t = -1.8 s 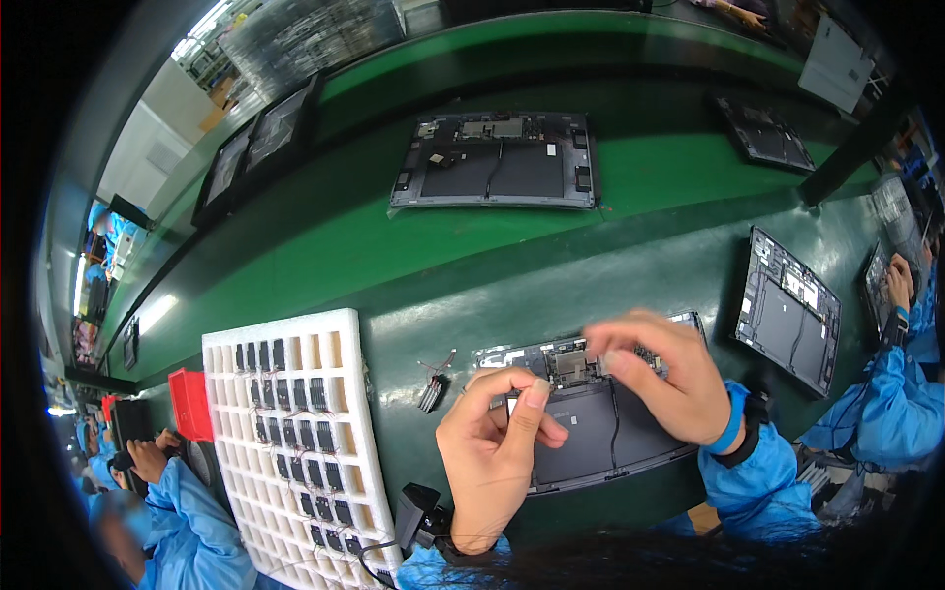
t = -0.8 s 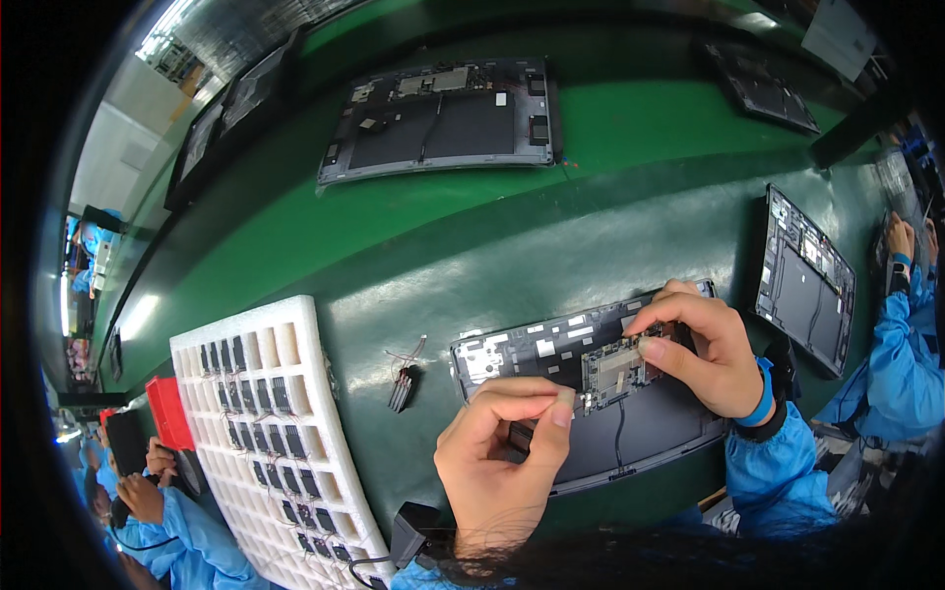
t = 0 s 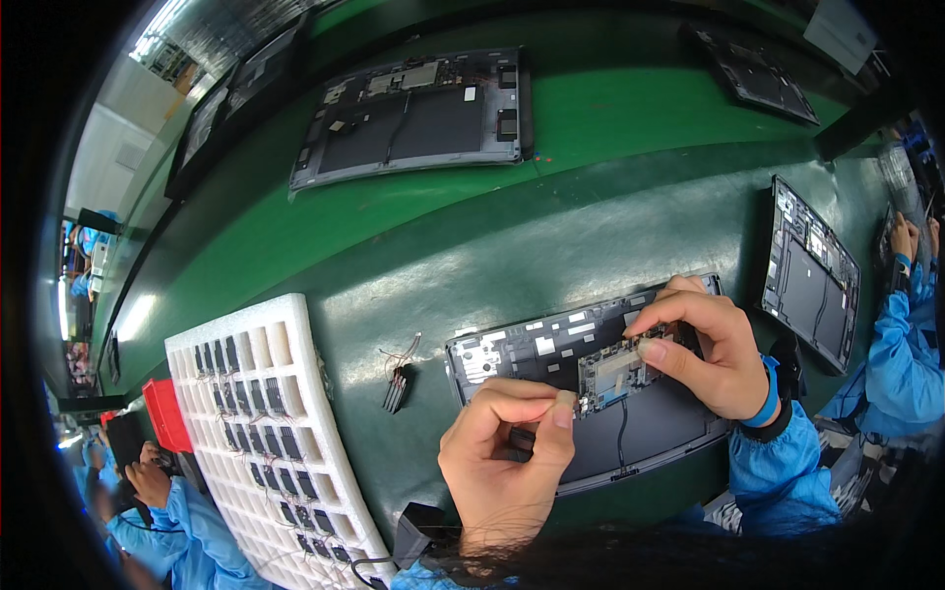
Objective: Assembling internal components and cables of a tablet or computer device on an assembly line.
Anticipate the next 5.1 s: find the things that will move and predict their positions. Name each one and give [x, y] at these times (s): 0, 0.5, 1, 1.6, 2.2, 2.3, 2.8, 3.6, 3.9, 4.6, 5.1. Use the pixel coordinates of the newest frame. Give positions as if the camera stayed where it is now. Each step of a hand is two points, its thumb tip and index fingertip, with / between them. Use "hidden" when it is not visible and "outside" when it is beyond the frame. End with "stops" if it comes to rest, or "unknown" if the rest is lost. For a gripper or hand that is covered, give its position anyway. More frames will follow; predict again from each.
tablet circuit board: [625, 369] [621, 368] [624, 358] [619, 356] [632, 339] [616, 344] [604, 341] [612, 350] [616, 341] [643, 330] [627, 338]
left hand: [570, 404]/[548, 411] [567, 399]/[541, 408] [560, 390]/[557, 362] [563, 385]/[559, 373] [579, 373]/[565, 349] [565, 367]/[545, 341] [568, 372]/[546, 335] [592, 406]/[579, 361] [604, 412]/[617, 355] [592, 398]/[606, 354] [587, 416]/[603, 365]
right hand: [642, 355]/[632, 331] [640, 359]/[630, 331] [643, 350]/[634, 323] [646, 343]/[633, 323] [685, 334]/[694, 270] [689, 328]/[678, 280] [656, 335]/[653, 291] [658, 373]/[655, 331] [668, 348]/[673, 307] [687, 411]/[714, 381] [712, 387]/[732, 372]

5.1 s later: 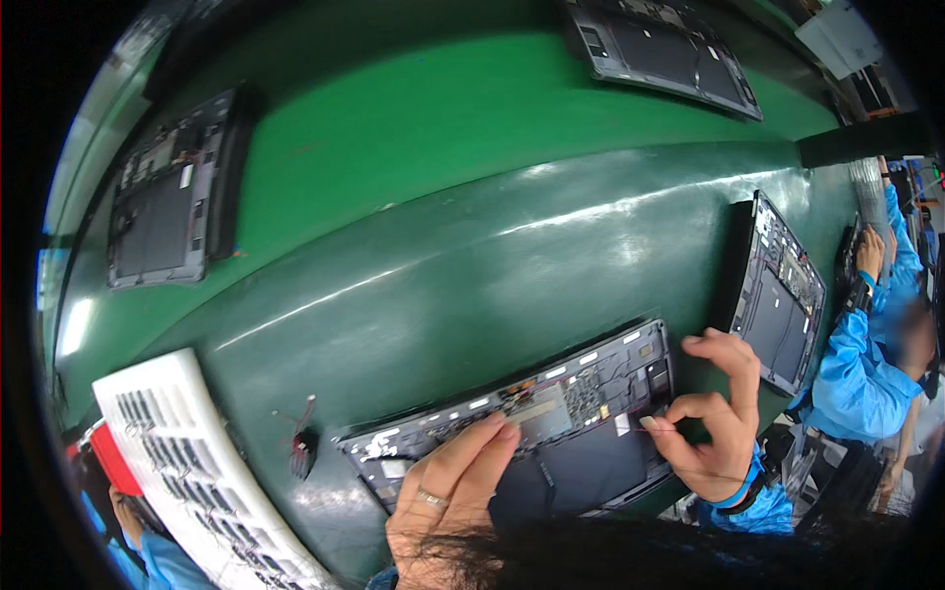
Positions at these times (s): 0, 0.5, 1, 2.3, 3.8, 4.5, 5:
gray tablet chassis: [529, 440] [529, 440] [523, 444] [107, 163] stops
gray tablet chassis: [661, 52] [661, 52] [661, 52] [563, 400] [532, 433] stops
tablet circuit board: [657, 15] [657, 15] [657, 15] [657, 15] [510, 409] [521, 426] [516, 420]
small black wired speaker: [306, 456] [306, 456] [306, 456] [306, 438] [397, 494] [449, 504] [398, 476]
left hand: [502, 479]/[518, 433] [484, 473]/[518, 420] [577, 501]/[560, 444] [335, 424]/[285, 393] [434, 469]/[434, 446] [481, 474]/[475, 455] [425, 441]/[432, 428]
right hand: [647, 437]/[671, 426] [550, 508]/[570, 494] [719, 452]/[750, 341] [683, 414]/[682, 372] [538, 386]/[537, 355] [522, 470]/[516, 477] [546, 392]/[550, 377]

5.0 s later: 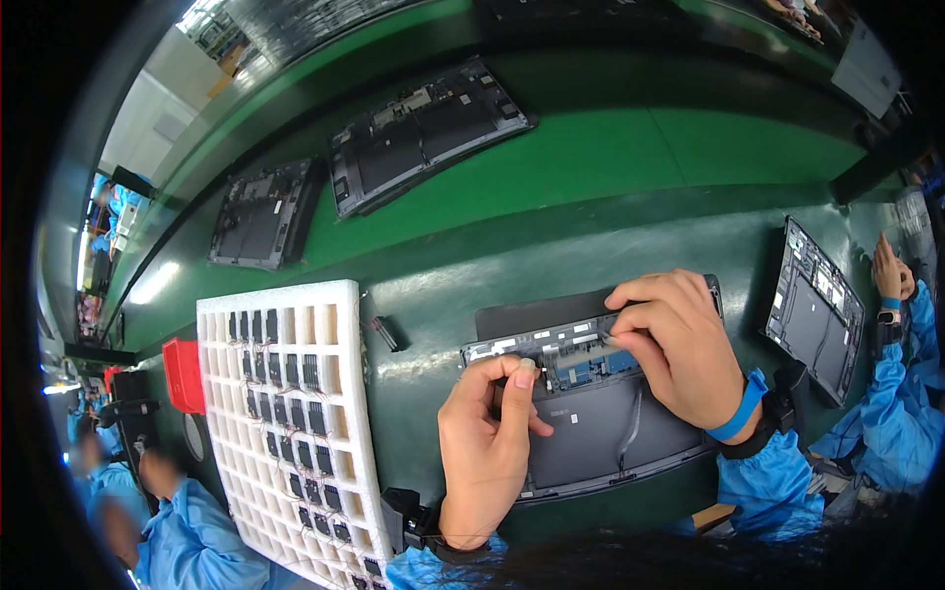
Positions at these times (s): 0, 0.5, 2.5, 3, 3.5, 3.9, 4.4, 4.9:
tablet circuit board: [594, 363] [629, 374] [633, 373] [628, 372] [633, 362] [666, 364] [664, 358] [681, 363]
small black wired speaker: [498, 397] [517, 426] [534, 431] [538, 431] [544, 418] hidden hidden hidden
left hand: [526, 368]/[530, 369] [546, 398]/[541, 395] [577, 397]/[575, 386] [581, 395]/[579, 384] [581, 383]/[579, 377] [601, 379]/[605, 363] [619, 376]/[611, 361] [636, 388]/[637, 368]
right hand: [617, 346]/[620, 329] [638, 367]/[634, 347] [643, 374]/[645, 348] [639, 373]/[642, 349] [646, 361]/[648, 342] [682, 369]/[729, 282] [689, 360]/[752, 290] [710, 366]/[745, 301]

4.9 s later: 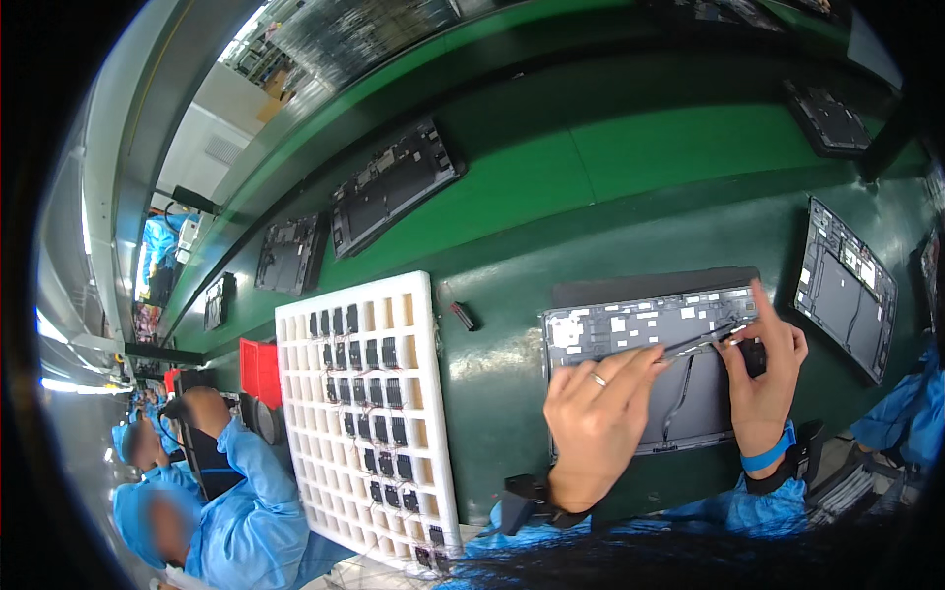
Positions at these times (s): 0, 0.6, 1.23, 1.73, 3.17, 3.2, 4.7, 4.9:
gray tablet chassis: [653, 376] [653, 376] [653, 376] [653, 376] [653, 376] [649, 387] [445, 143] [445, 143]
gray tablet chassis: [827, 118] [827, 118] [827, 118] [827, 118] [827, 118] [827, 118] [757, 85] [754, 188]
tablet circuit board: [697, 344] [660, 329] [658, 330] [670, 325] [699, 283] [426, 119] stops
left hand: [654, 367]/[652, 348] [610, 355]/[610, 319] [608, 357]/[604, 320] [607, 377]/[644, 334] [680, 411]/[687, 373] [676, 416]/[680, 378] [475, 309]/[441, 304] [474, 302]/[462, 291]
right hand: [730, 347]/[757, 281] [710, 351]/[718, 298] [705, 336]/[709, 306] [707, 340]/[709, 307] [741, 381]/[770, 287] [746, 402]/[776, 294] [818, 97]/[810, 97] [854, 229]/[845, 198]

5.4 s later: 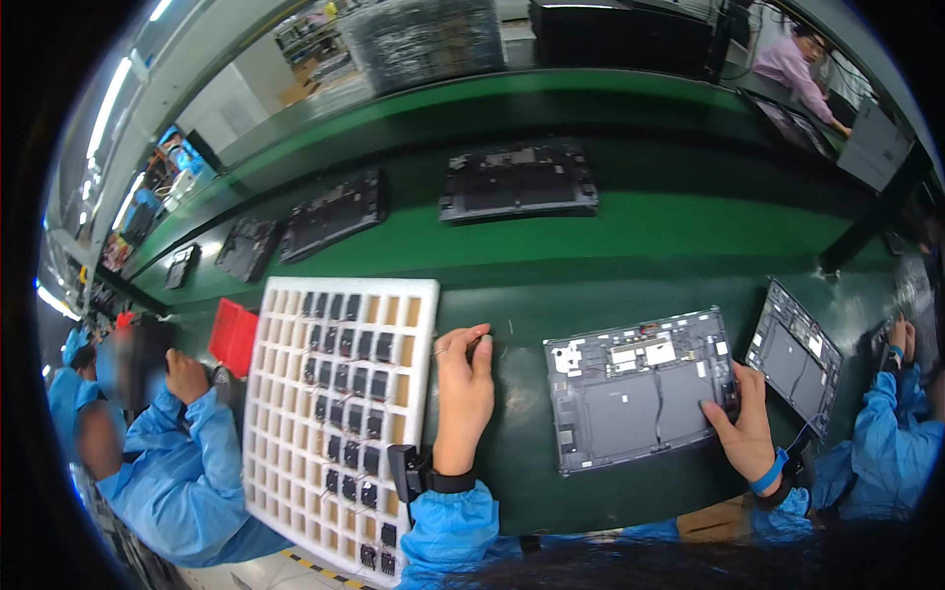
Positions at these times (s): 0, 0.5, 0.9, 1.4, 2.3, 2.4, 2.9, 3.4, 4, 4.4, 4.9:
tablet circuit board: [644, 353] [639, 356] [649, 345] [649, 345] [649, 345] [649, 345] [649, 345] [649, 352] [663, 361] stops
small black wired speaker: [484, 336] [505, 343] [499, 350] stops
small black wired speaker: [470, 351] [464, 361] [577, 397] [590, 405] [592, 398] [590, 404] [560, 397] [543, 390] [559, 399] hidden hidden
left hand: [483, 341]/[480, 327] [487, 340]/[486, 330] [604, 392]/[605, 391] [626, 406]/[625, 384] [625, 394]/[620, 385] [623, 400]/[618, 389] [592, 380]/[589, 377] [568, 368]/[563, 367] [587, 379]/[584, 378] [614, 386]/[615, 383] [617, 389]/[617, 386]
right hand: [709, 409]/[735, 362] [663, 350]/[664, 323] [644, 377]/[630, 369] [651, 387]/[642, 393] [639, 397]/[624, 395] [642, 397]/[626, 400] [695, 331]/[693, 316] [680, 351]/[686, 342] [681, 357]/[673, 328] stops

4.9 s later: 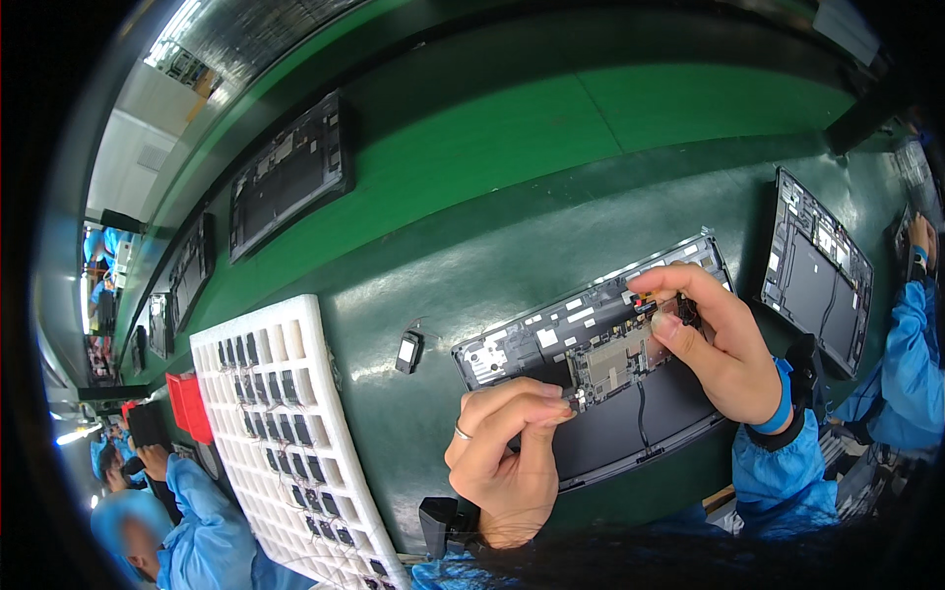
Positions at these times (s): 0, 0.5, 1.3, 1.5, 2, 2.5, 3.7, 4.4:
right hand: [657, 326]/[634, 287] [661, 322]/[636, 282] [662, 324]/[640, 284] [663, 324]/[638, 284] [662, 322]/[640, 282] [663, 324]/[640, 282] [661, 335]/[662, 308] [660, 339]/[661, 326]

